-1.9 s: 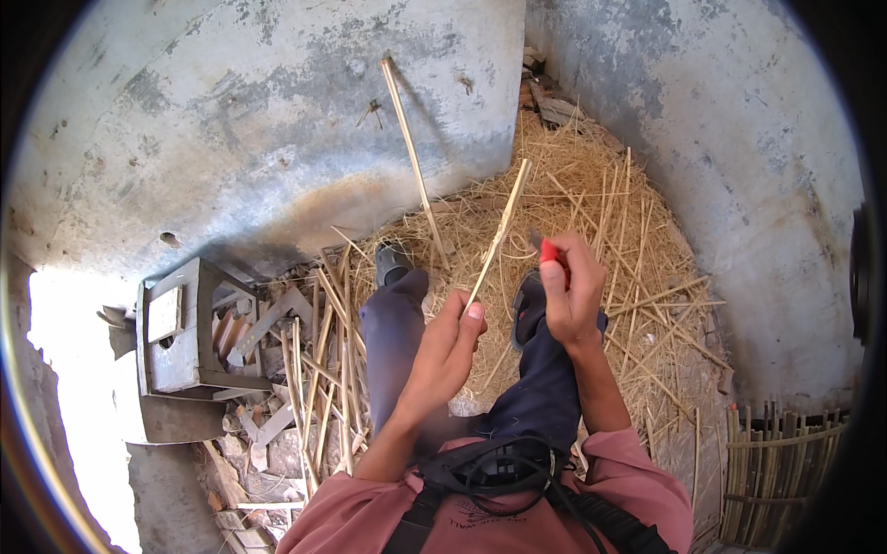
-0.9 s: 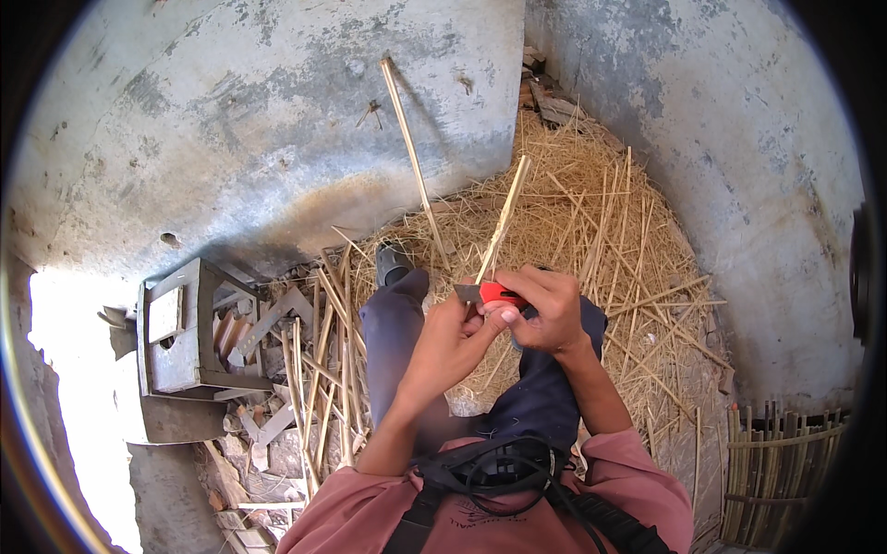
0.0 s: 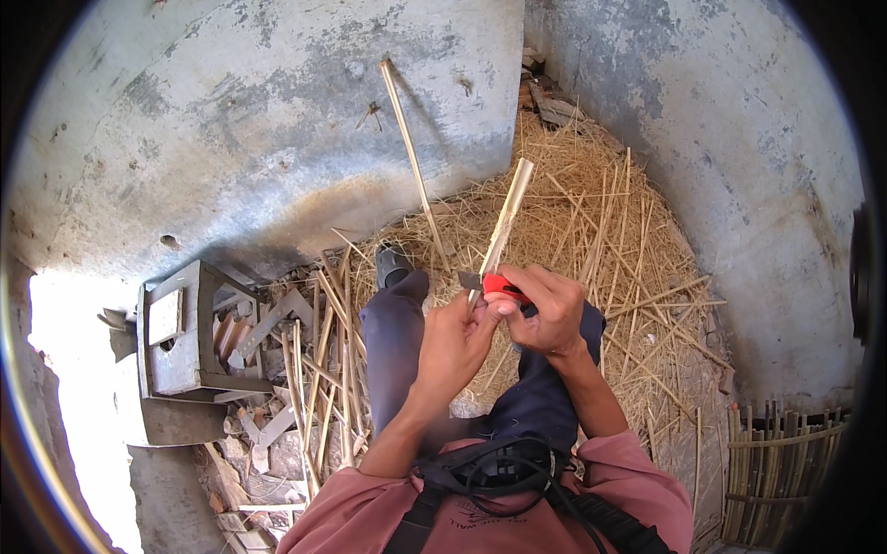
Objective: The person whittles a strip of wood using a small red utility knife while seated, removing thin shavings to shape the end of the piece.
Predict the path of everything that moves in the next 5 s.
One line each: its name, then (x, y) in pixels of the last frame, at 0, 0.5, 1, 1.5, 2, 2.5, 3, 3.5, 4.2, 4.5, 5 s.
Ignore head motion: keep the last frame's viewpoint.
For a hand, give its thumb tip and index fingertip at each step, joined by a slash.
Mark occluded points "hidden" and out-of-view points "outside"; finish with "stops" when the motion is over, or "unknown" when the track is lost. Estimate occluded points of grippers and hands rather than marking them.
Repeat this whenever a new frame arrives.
carved bamboo strip: (495, 251) (487, 256) (491, 262) (488, 260) (498, 276) (475, 269) (473, 265) (473, 261) (476, 265) (476, 284) (471, 268)
red utility knife: (499, 287) (510, 268) (510, 272) (527, 275) (530, 267) (524, 271) (480, 305) (478, 303) (501, 282) (512, 272) (492, 295)
left hand: (505, 303)/(493, 309) (495, 306)/(475, 323) (470, 298)/(480, 331) (469, 293)/(479, 328) (495, 327)/(477, 300) (465, 327)/(475, 326) (480, 323)/(473, 301) (477, 318)/(474, 308) (470, 321)/(465, 327) (466, 335)/(463, 347) (444, 317)/(450, 348)
right hand: (492, 296)/(502, 269) (501, 274)/(507, 254) (513, 274)/(496, 280) (517, 283)/(519, 265) (499, 279)/(498, 258) (506, 283)/(512, 265) (477, 317)/(483, 295) (480, 315)/(488, 296) (492, 289)/(503, 273) (499, 282)/(509, 266) (480, 307)/(494, 286)

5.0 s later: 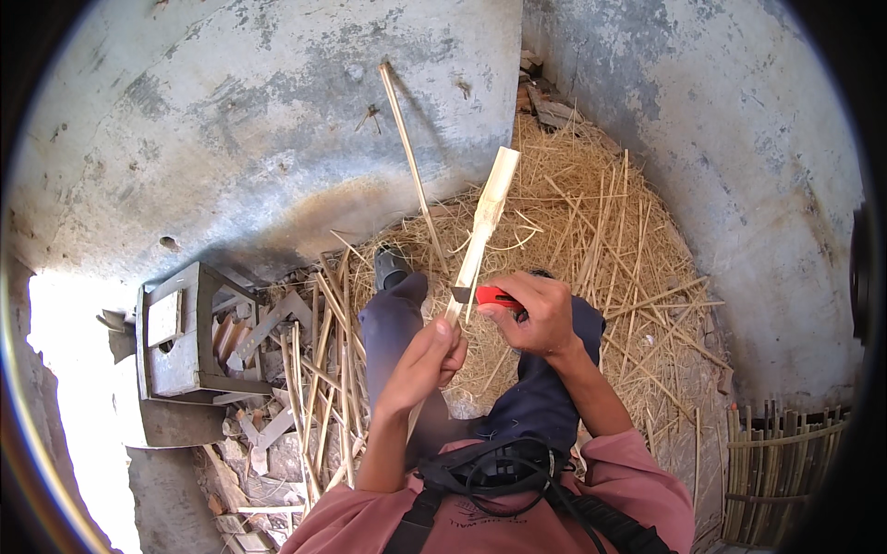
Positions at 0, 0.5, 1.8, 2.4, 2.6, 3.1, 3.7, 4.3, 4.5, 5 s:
carved bamboo strip: (470, 269) (468, 295) (466, 284) (472, 285) (474, 287) (464, 289) (454, 267) (442, 265) (441, 268) (439, 271)
red utility knife: (491, 295) (504, 281) (566, 239) (520, 265) (516, 268) (511, 275) (502, 295) (538, 269) (537, 268) (530, 259)
left hand: (443, 317)/(450, 348) (448, 331)/(449, 365) (453, 332)/(455, 357) (458, 337)/(460, 348) (460, 337)/(462, 347) (456, 317)/(459, 319) (451, 279)/(470, 290) (447, 282)/(456, 288) (445, 282)/(454, 295) (442, 289)/(456, 295)
right hand: (479, 307)/(493, 287) (491, 293)/(507, 275) (540, 245)/(548, 207) (492, 276)/(486, 272) (488, 280)/(480, 277) (480, 290)/(478, 285) (475, 305)/(465, 303) (511, 277)/(495, 276) (516, 262)/(505, 251) (526, 268)/(504, 260)

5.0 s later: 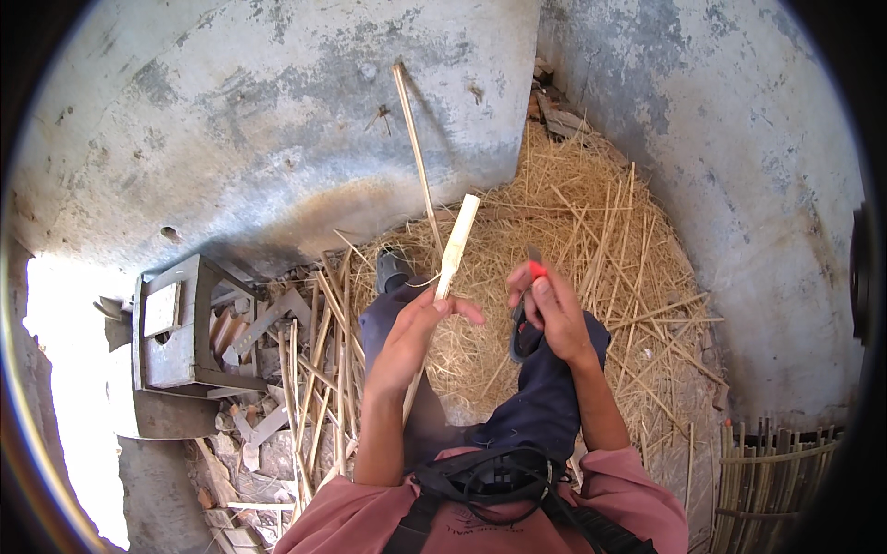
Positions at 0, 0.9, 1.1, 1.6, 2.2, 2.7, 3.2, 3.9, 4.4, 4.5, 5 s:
carved bamboo strip: (446, 280) (470, 286) (473, 283) (474, 286) (475, 301) (475, 302) (479, 297) (485, 302) (487, 314) stops
red utility knife: (538, 271) (490, 297) (489, 297) (489, 302) (498, 297) (496, 300) (495, 305) (503, 296) (502, 306) (502, 307) (513, 308)
left hand: (448, 298)/(462, 304) (472, 313)/(480, 311) (474, 314)/(475, 309) (473, 318)/(476, 310) (492, 321)/(489, 300) (489, 328)/(497, 297) (491, 332)/(501, 295) (501, 325)/(508, 295) (509, 332)/(511, 286) (506, 331)/(505, 283) (498, 349)/(494, 285)
right hand: (533, 280)/(511, 271) (484, 300)/(496, 302) (483, 300)/(497, 304) (484, 304)/(491, 310) (494, 302)/(498, 300) (490, 304)/(492, 301) (490, 311)/(494, 310) (498, 300)/(501, 298) (503, 309)/(495, 309) (504, 308)/(495, 311) (499, 322)/(493, 308)

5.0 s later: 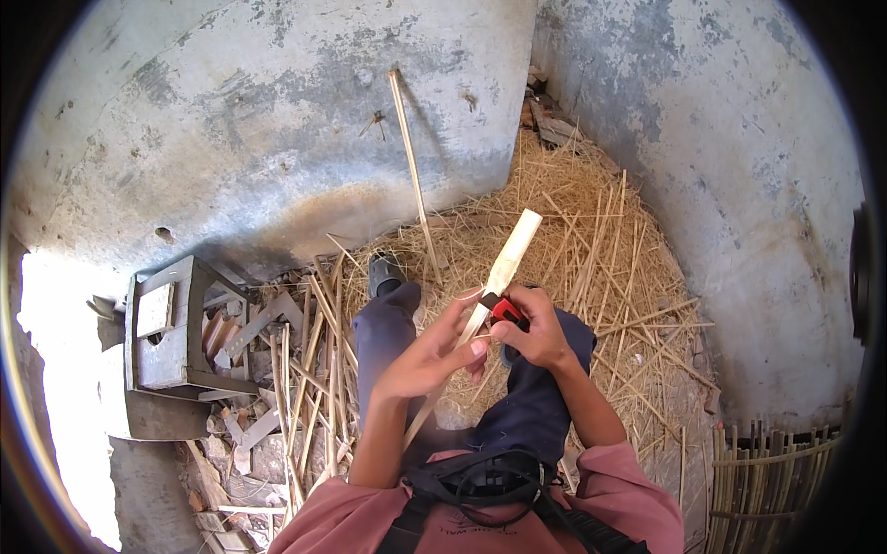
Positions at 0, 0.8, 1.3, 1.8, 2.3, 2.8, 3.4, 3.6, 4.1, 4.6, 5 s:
red utility knife: (504, 310) (500, 307) (500, 304) (491, 303) (493, 306) (496, 303) (492, 303) (493, 305) (520, 292) (497, 310) (490, 315)
left hand: (489, 350)/(486, 289) (465, 338)/(469, 318) (465, 337)/(465, 319) (470, 338)/(459, 312) (483, 344)/(463, 297) (481, 350)/(464, 298) (481, 347)/(465, 292) (481, 349)/(466, 293) (485, 351)/(470, 293) (468, 335)/(473, 296) (483, 345)/(477, 301)
right hand: (490, 324)/(485, 310) (481, 318)/(492, 317) (476, 322)/(492, 308) (465, 314)/(492, 309) (466, 332)/(492, 315) (476, 318)/(493, 304) (463, 316)/(492, 311) (465, 318)/(490, 312) (513, 302)/(503, 297) (472, 336)/(484, 308) (469, 333)/(477, 313)

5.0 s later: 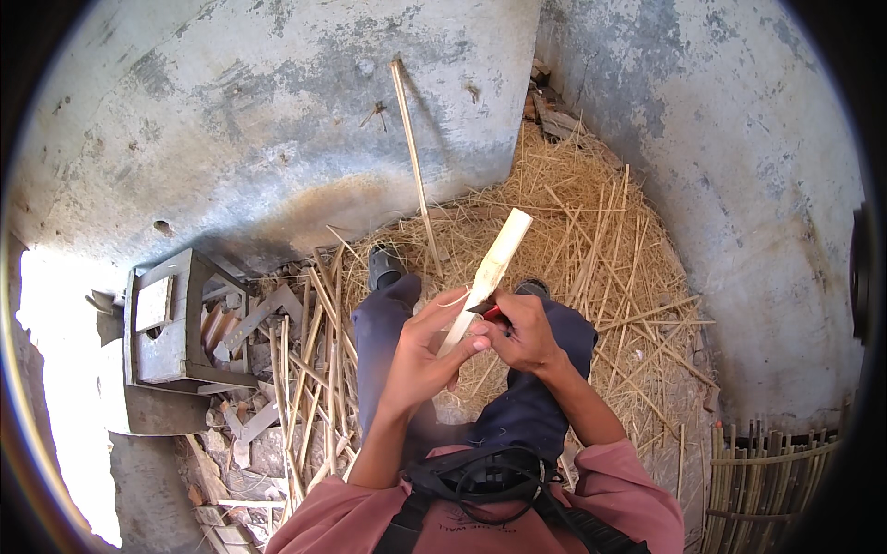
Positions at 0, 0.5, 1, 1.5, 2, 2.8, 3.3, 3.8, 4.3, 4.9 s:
carved bamboo strip: (466, 317) (469, 317) (471, 319) (476, 317) (479, 303) (421, 278) (443, 288) (498, 306) (532, 315) (520, 317)
red utility knife: (492, 310) (495, 310) (488, 314) (494, 310) (509, 287) (560, 242) (548, 308) (586, 309) (537, 382) (523, 394)
left hand: (485, 341)/(479, 296) (487, 338)/(481, 300) (489, 346)/(481, 302) (482, 369)/(476, 292) (447, 377)/(446, 370) (407, 349)/(417, 338) (421, 369)/(420, 337) (465, 378)/(464, 344) (493, 409)/(496, 369) (471, 422)/(478, 390)
right hand: (471, 328)/(479, 308) (478, 319)/(480, 309) (482, 321)/(476, 326) (494, 309)/(493, 337) (508, 287)/(516, 319) (557, 248)/(543, 228) (531, 306)/(528, 264) (584, 317)/(586, 276) (515, 397)/(535, 366) (498, 407)/(521, 382)

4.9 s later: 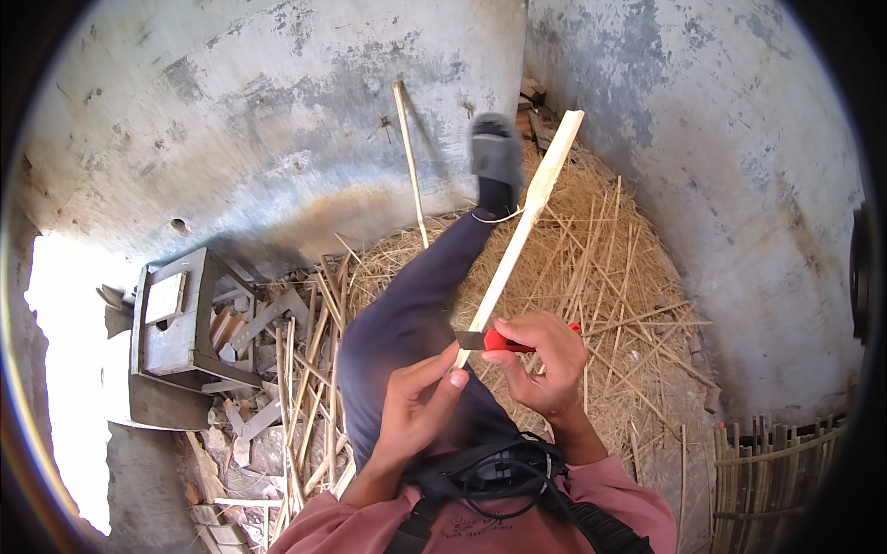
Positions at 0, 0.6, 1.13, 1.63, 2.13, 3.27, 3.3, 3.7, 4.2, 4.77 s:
carved bamboo strip: (500, 278) (511, 270) (453, 289) (443, 281) (445, 267) (441, 264) (442, 264) (437, 256) (433, 248) (438, 243)
red utility knife: (503, 341) (513, 323) (489, 248) (479, 243) (476, 250) (489, 248) (490, 248) (531, 202) (502, 223) (460, 253)
left hand: (459, 376)/(466, 345) (466, 368)/(469, 333) (431, 370)/(428, 341) (427, 336)/(425, 307) (451, 276)/(447, 274) (440, 278)/(439, 281) (439, 278)/(438, 280) (443, 262)/(453, 264) (418, 247)/(454, 278) (438, 269)/(448, 276)
right hand: (482, 354)/(500, 328) (495, 334)/(511, 313) (477, 259)/(490, 237) (464, 249)/(474, 234) (460, 260)/(475, 235) (493, 241)/(478, 239) (494, 241)/(479, 238) (493, 218)/(526, 190) (506, 221)/(486, 198) (444, 270)/(455, 241)

